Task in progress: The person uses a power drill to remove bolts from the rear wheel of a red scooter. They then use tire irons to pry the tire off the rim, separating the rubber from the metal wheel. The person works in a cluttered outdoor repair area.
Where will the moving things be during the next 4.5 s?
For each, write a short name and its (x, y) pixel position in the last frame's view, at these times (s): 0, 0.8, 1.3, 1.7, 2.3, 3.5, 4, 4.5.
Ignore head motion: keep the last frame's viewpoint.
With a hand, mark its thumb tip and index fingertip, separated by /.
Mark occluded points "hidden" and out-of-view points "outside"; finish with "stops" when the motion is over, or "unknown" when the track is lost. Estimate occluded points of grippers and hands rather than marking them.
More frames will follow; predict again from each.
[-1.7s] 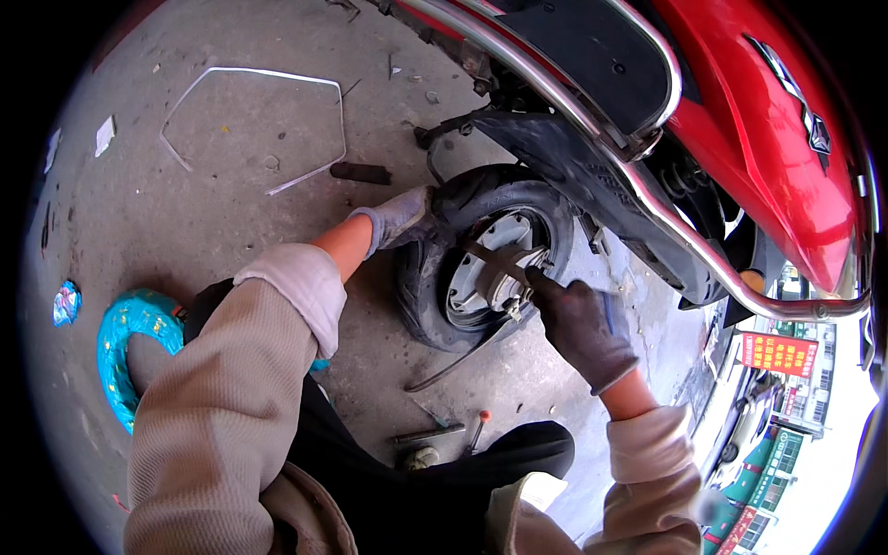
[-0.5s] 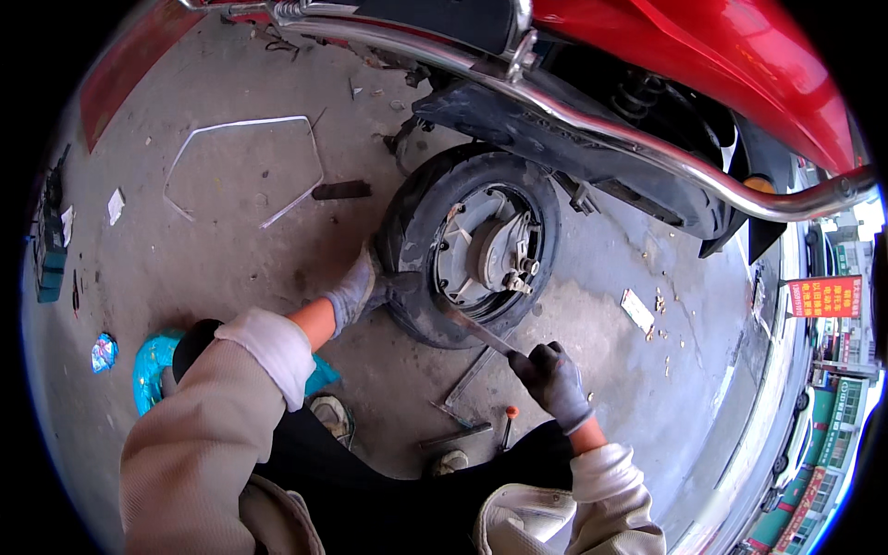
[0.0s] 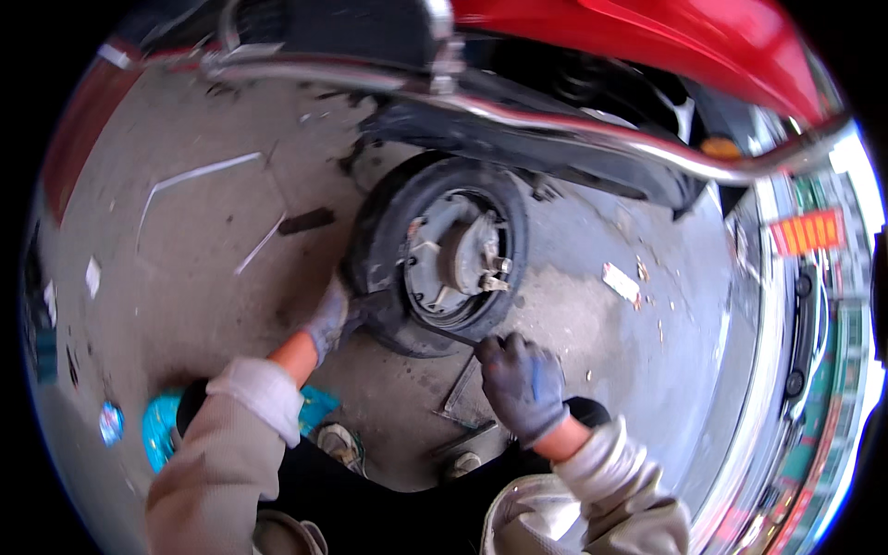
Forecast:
black rubber tire: (437, 254) (438, 255) (441, 250) (423, 256) (415, 275) (394, 348) (360, 345) (364, 345)
metal wheel rim with hub motor: (455, 258) (429, 247) (427, 240) (411, 250) (397, 276) (405, 331) (405, 328) (414, 329)
flat steel tire iron: (455, 336) (458, 299) (455, 289) (570, 278) (518, 255) (386, 237) (447, 223) (494, 330)
left hand: (350, 259)/(371, 257) (373, 293)/(366, 260) (365, 264)/(368, 247) (328, 191)/(346, 193) (320, 203)/(339, 214) (396, 385)/(390, 348) (383, 373)/(381, 339) (387, 375)/(382, 340)
right hand: (498, 357)/(494, 346) (489, 293)/(488, 277) (491, 292)/(490, 281) (553, 297)/(547, 307) (515, 266)/(492, 261) (419, 265)/(421, 259) (482, 262)/(488, 260) (551, 307)/(564, 305)

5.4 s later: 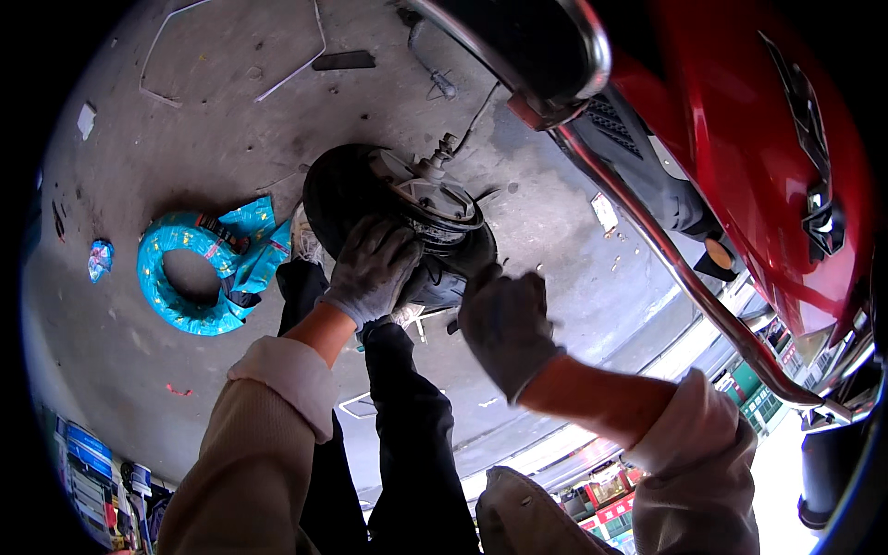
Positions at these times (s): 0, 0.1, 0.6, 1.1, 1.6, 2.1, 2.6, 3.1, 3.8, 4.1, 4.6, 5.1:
black rubber tire: (397, 230) (399, 232) (407, 239) (433, 232) (458, 186) (424, 256) (436, 245) (426, 274) (438, 255) (434, 242) (439, 220) (453, 224)
metal wheel rim with hub motor: (427, 198) (429, 197) (426, 194) (444, 156) (482, 127) stops
flat steel tire iron: (462, 276) (467, 278) (446, 292) (448, 240) (474, 159) (456, 309) (451, 270) (457, 262) stops
left hand: (408, 265)/(415, 243) (411, 266)/(419, 243) (403, 263)/(418, 238) (435, 214)/(444, 187) (460, 145)/(440, 128) (394, 283)/(398, 257) (410, 240)/(410, 208) (378, 318)/(385, 290) (384, 269)/(366, 243) (382, 214)/(360, 191) (452, 178)/(428, 167) (460, 205)/(460, 175)
right hand: (497, 308)/(495, 279) (502, 323)/(504, 297) (459, 360)/(460, 330) (438, 318)/(452, 293) (427, 235)/(466, 212) (450, 326)/(449, 323) (453, 306)/(454, 301) (455, 307)/(449, 306) (399, 306)/(423, 295) (409, 319)/(401, 308) (391, 333)/(376, 334) (394, 326)/(378, 326)

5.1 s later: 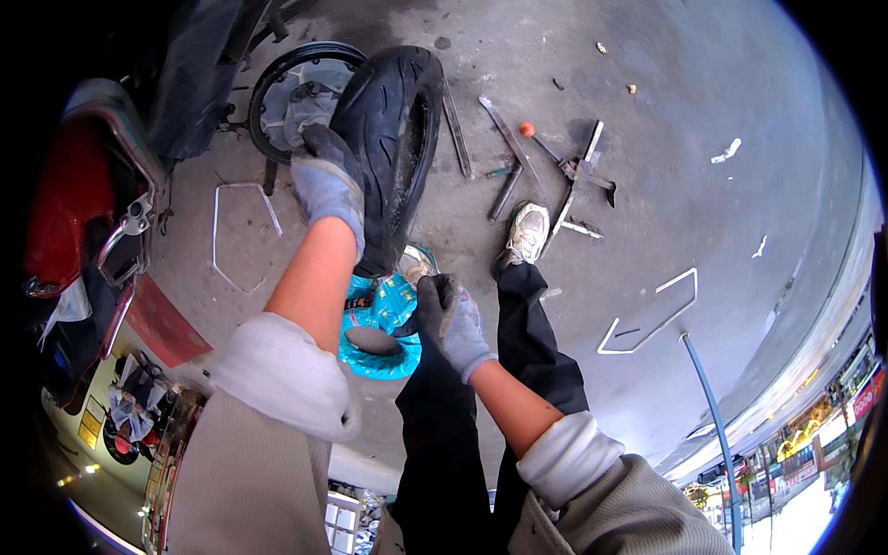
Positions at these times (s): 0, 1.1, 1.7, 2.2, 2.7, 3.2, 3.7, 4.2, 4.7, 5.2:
black rubber tire: (384, 155) (387, 128) (361, 154) (363, 157) (385, 147) (386, 126) (388, 110) (387, 184) stops
left hand: (349, 151)/(323, 143) (321, 128)/(318, 106) (277, 118)/(295, 120) (284, 133)/(301, 135) (313, 108)/(337, 101) (324, 23)/(331, 24) (384, 182)/(305, 140) (380, 171)/(326, 125) (373, 163)/(321, 136) (365, 147)/(321, 122)
right hand: (428, 281)/(428, 289) (340, 224)/(402, 184) (465, 254)/(440, 212) (454, 239)/(443, 240) (384, 265)/(398, 240) (427, 249)/(440, 240) (451, 285)/(458, 286) (449, 290)/(457, 289) (437, 287)/(444, 286) (434, 288)/(439, 285)

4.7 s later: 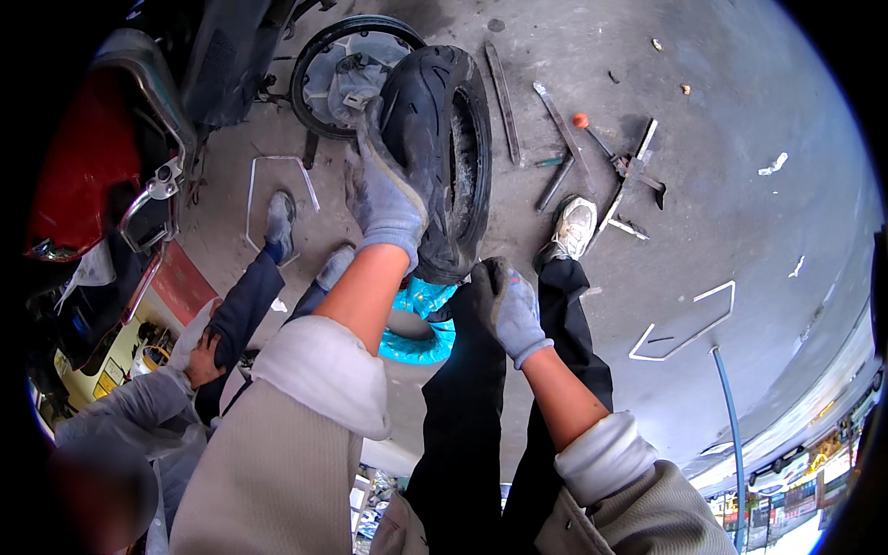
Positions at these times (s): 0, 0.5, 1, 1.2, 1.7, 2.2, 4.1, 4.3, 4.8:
black rubber tire: (431, 164) (433, 159) (438, 172) (441, 178) (444, 193) (446, 169) (443, 172) (436, 165) (438, 166)
left hand: (423, 141)/(368, 109) (415, 123)/(368, 96) (431, 154)/(383, 122) (438, 175)/(388, 142) (432, 219)/(381, 191) (425, 127)/(388, 106) (395, 309)/(400, 306) (391, 312)/(408, 301) (404, 308)/(415, 296)
right hand: (480, 275)/(486, 275) (476, 276)/(482, 274) (482, 282)/(487, 280) (486, 287)/(491, 285) (489, 304)/(496, 292) (461, 297)/(478, 294) (416, 261)/(473, 230) (404, 251)/(465, 219) (408, 245)/(480, 210)

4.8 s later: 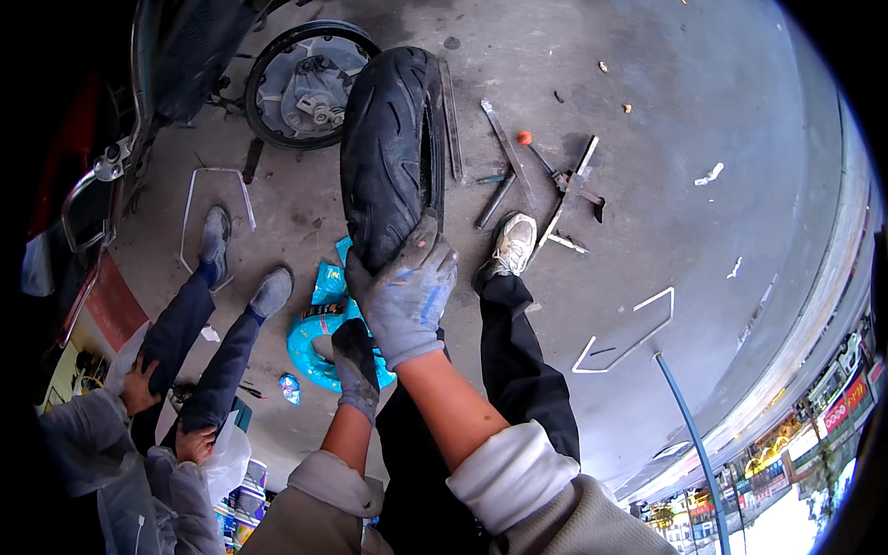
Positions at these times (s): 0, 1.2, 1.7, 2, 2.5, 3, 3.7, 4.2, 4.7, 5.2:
black rubber tire: (393, 169) (486, 128) (493, 125) (499, 125) (459, 159) (378, 222) (371, 214) (451, 169) (757, 222) hidden
left hand: (344, 330)/(355, 317) (448, 255)/(402, 209) (466, 260)/(427, 212) (476, 260)/(439, 207) (360, 277)/(369, 252) (365, 264)/(394, 265) (372, 270)/(397, 272) (422, 312)/(443, 320) unknown
right hand: (356, 253)/(433, 215) (569, 43)/(567, 67) (578, 42)/(571, 62) (585, 41)/(577, 60) (504, 107)/(505, 115) (347, 336)/(395, 296) (363, 364)/(399, 317) (446, 267)/(503, 231) (707, 251)/(713, 245) (859, 206)/(857, 228)

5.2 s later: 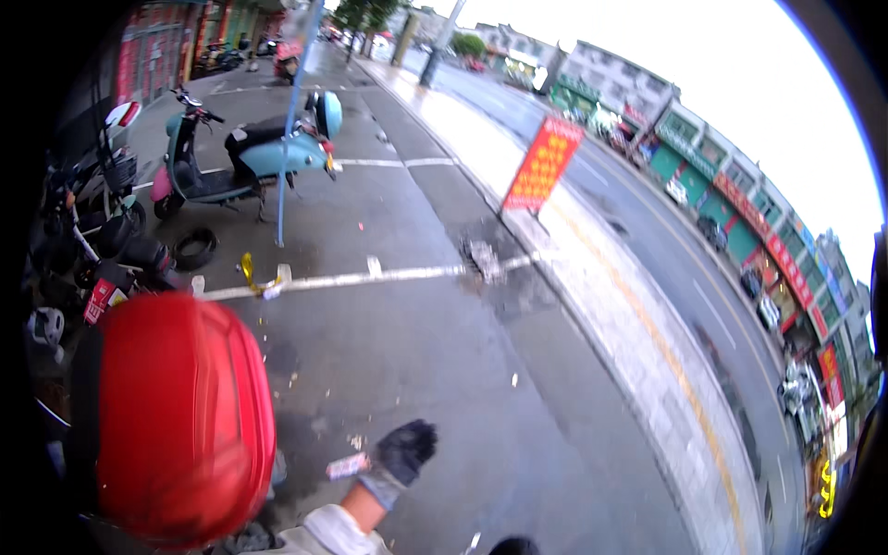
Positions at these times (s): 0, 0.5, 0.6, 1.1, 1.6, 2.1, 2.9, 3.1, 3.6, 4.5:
black rubber tire: (513, 547) (534, 418) (536, 396) (541, 318) (523, 262) (496, 249) hidden hidden hidden hidden
left hand: (409, 432)/(421, 421) (409, 244)/(426, 255) (374, 253)/(390, 262) (350, 229)/(360, 231) (399, 212)/(397, 218) (479, 237)/(464, 245) (585, 478)/(562, 486) (580, 534)/(564, 542) outside unknown
right hand: (500, 536)/(530, 532) (506, 428)/(529, 432) (514, 411)/(535, 415) (549, 326)/(567, 330) (543, 254)/(546, 262) (496, 287)/(499, 292) (458, 302)/(466, 307) (408, 348)/(416, 346) outside unknown

